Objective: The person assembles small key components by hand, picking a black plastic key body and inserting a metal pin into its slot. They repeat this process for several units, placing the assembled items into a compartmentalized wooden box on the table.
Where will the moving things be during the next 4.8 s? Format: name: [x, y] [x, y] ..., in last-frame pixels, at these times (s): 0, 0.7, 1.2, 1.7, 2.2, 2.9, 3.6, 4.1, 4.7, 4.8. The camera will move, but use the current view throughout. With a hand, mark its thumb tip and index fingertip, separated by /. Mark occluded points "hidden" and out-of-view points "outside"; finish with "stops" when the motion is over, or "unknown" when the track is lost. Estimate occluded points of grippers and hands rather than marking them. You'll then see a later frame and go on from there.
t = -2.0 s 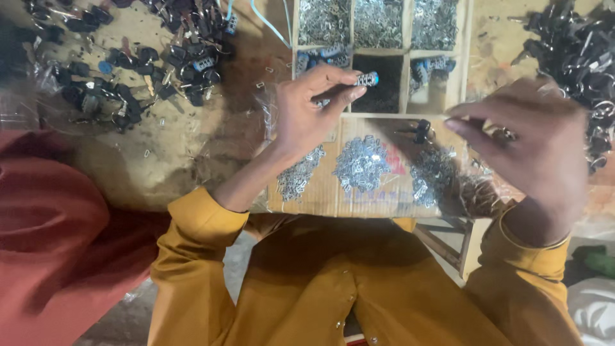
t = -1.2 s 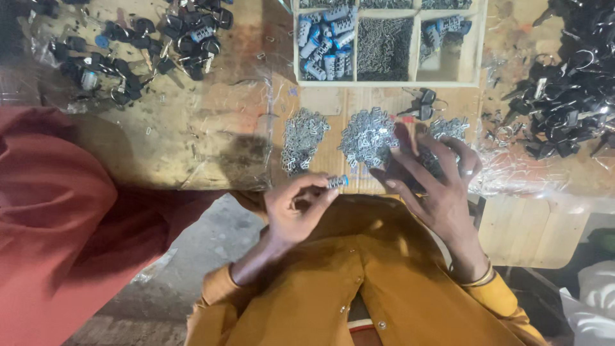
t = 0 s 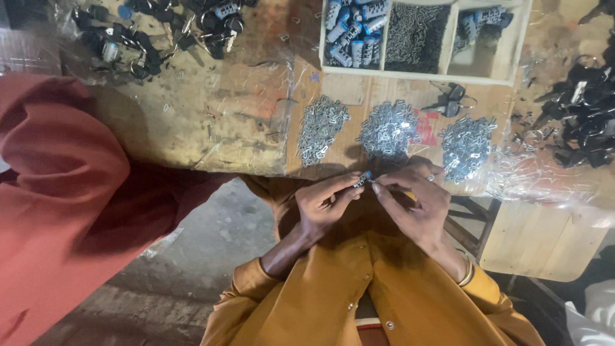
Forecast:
left hand: [357, 189]/[355, 177] [356, 187]/[354, 173] [354, 187]/[352, 175] [355, 188]/[352, 175] [352, 186]/[349, 174] [345, 185]/[343, 173] [353, 188]/[350, 176] stops
right hand: [379, 185]/[384, 177] [421, 178]/[440, 149] [413, 197]/[416, 191] [410, 179]/[414, 175] [370, 181]/[378, 172] [383, 186]/[396, 163] [391, 191]/[399, 175] [397, 196]/[400, 190] [379, 181]/[379, 172] [378, 183]/[375, 173]

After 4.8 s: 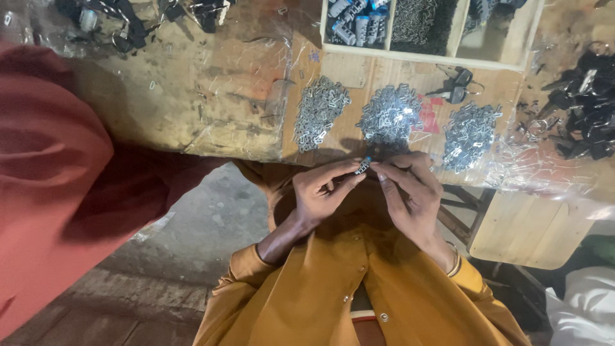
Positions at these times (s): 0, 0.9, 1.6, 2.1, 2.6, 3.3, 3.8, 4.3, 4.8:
right hand: [382, 173]/[380, 163] [387, 180]/[393, 173] [377, 175]/[388, 166] [381, 184]/[383, 175] [434, 164]/[457, 145] [422, 184]/[451, 155] [403, 187]/[408, 179] [381, 178]/[395, 163] [405, 176]/[418, 159]

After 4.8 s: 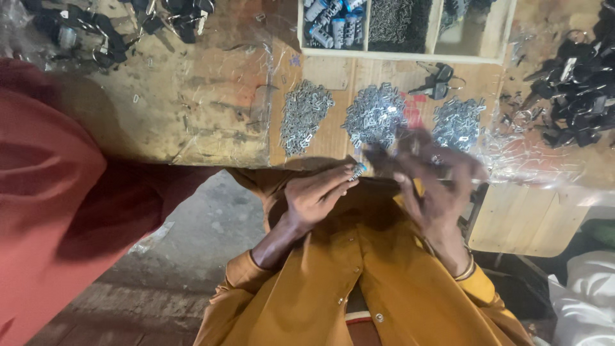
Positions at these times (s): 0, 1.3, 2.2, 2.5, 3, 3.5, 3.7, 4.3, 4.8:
silver lock cylinder with blue cap: [357, 170] [334, 163] [340, 166] [342, 165] [356, 193] [351, 182] [358, 186] [354, 188] [355, 193]
black-headed keys on a ring: [438, 82] [438, 82] [438, 82] [438, 82] [438, 82] [473, 132] [394, 168] [364, 179] [368, 186]
left hand: [349, 182]/[348, 169] [330, 176]/[324, 163] [333, 176]/[330, 163] [332, 178]/[334, 171] [356, 199]/[354, 188] [341, 185]/[345, 174] [349, 190]/[340, 184] [352, 197]/[338, 193] [342, 194]/[311, 193]
right hand: [390, 175]/[401, 157] [355, 181]/[361, 163] [354, 177]/[353, 168] [349, 182]/[355, 173] [383, 163]/[386, 146] [494, 133]/[497, 122] [407, 184]/[413, 175] [377, 195]/[365, 189] [384, 197]/[375, 192]

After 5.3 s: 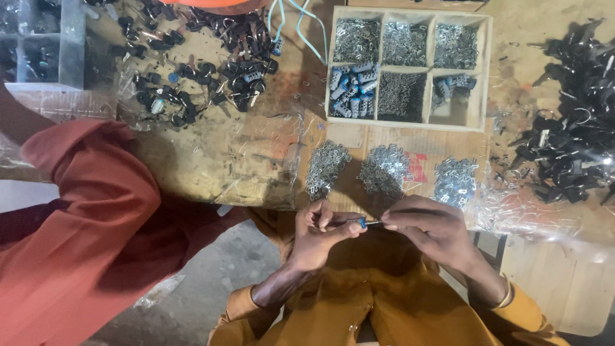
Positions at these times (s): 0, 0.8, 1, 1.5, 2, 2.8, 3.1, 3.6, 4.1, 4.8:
silver lock cylinder with blue cap: hidden hidden hidden hidden hidden [452, 85] [451, 84] [456, 80] [397, 89] [390, 79]
black-headed keys on a ring: hidden hidden hidden hidden hidden hidden [576, 160] [435, 151] [435, 143] [435, 143]
left hand: [354, 225]/[327, 225] [357, 244]/[338, 238] [341, 227]/[325, 222] [357, 157]/[355, 146] [437, 96]/[446, 88] [448, 84]/[459, 78] [444, 88]/[451, 77] [448, 89]/[454, 75] [392, 97]/[394, 81] [385, 89]/[386, 70]
right hand: [390, 229]/[383, 224] outside [503, 43]/[500, 39] [546, 146]/[546, 139] [547, 146]/[550, 137] [549, 148]/[554, 146] [569, 145]/[576, 150] [449, 160]/[453, 139] [442, 124]/[440, 118] [409, 83]/[409, 72]

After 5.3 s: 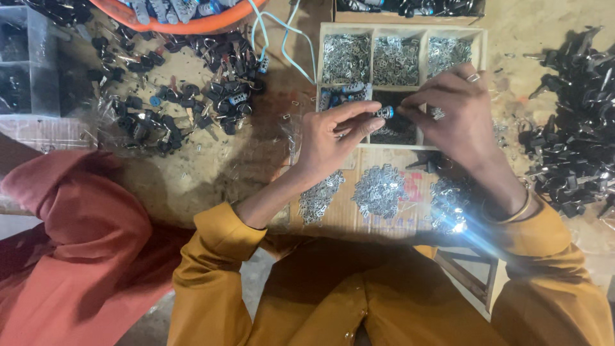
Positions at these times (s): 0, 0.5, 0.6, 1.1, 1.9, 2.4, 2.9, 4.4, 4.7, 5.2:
left hand: [378, 124]/[378, 103] [377, 128]/[377, 110] [377, 128]/[377, 109] [375, 128]/[372, 113] [371, 125]/[372, 113] [374, 127]/[374, 112] [374, 127]/[373, 113] [375, 128]/[372, 116] [376, 131]/[372, 118] [373, 126]/[373, 111]
right hand: [403, 107]/[409, 102] [399, 109]/[404, 104] [396, 115]/[397, 111] [397, 115]/[390, 108] [396, 119]/[397, 108] [405, 104]/[407, 95] [395, 114]/[389, 110] [393, 117]/[387, 112] [389, 118]/[381, 113] [392, 125]/[395, 113]

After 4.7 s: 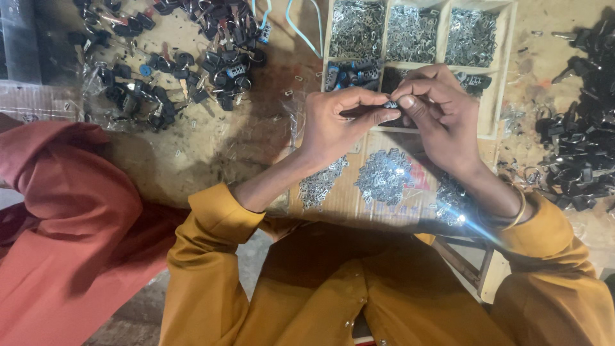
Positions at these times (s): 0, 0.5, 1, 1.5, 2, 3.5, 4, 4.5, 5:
silver lock cylinder with blue cap: [391, 104] [397, 97] [397, 99] [394, 99] [397, 98] [395, 98] [396, 95] [400, 108] [319, 177]
left hand: [388, 114]/[385, 100] [386, 108]/[386, 92] [385, 108]/[390, 91] [385, 110]/[386, 92] [385, 109]/[387, 97] [384, 107]/[383, 96] [385, 105]/[384, 95] [391, 118]/[386, 105] [312, 187]/[301, 174]
right hand: [403, 100]/[395, 94] [404, 108]/[408, 94] [415, 97]/[415, 88] [408, 104]/[406, 91] [416, 79]/[413, 75] [412, 98]/[408, 88] [446, 87]/[418, 74] [439, 174]/[445, 165] [343, 224]/[344, 200]

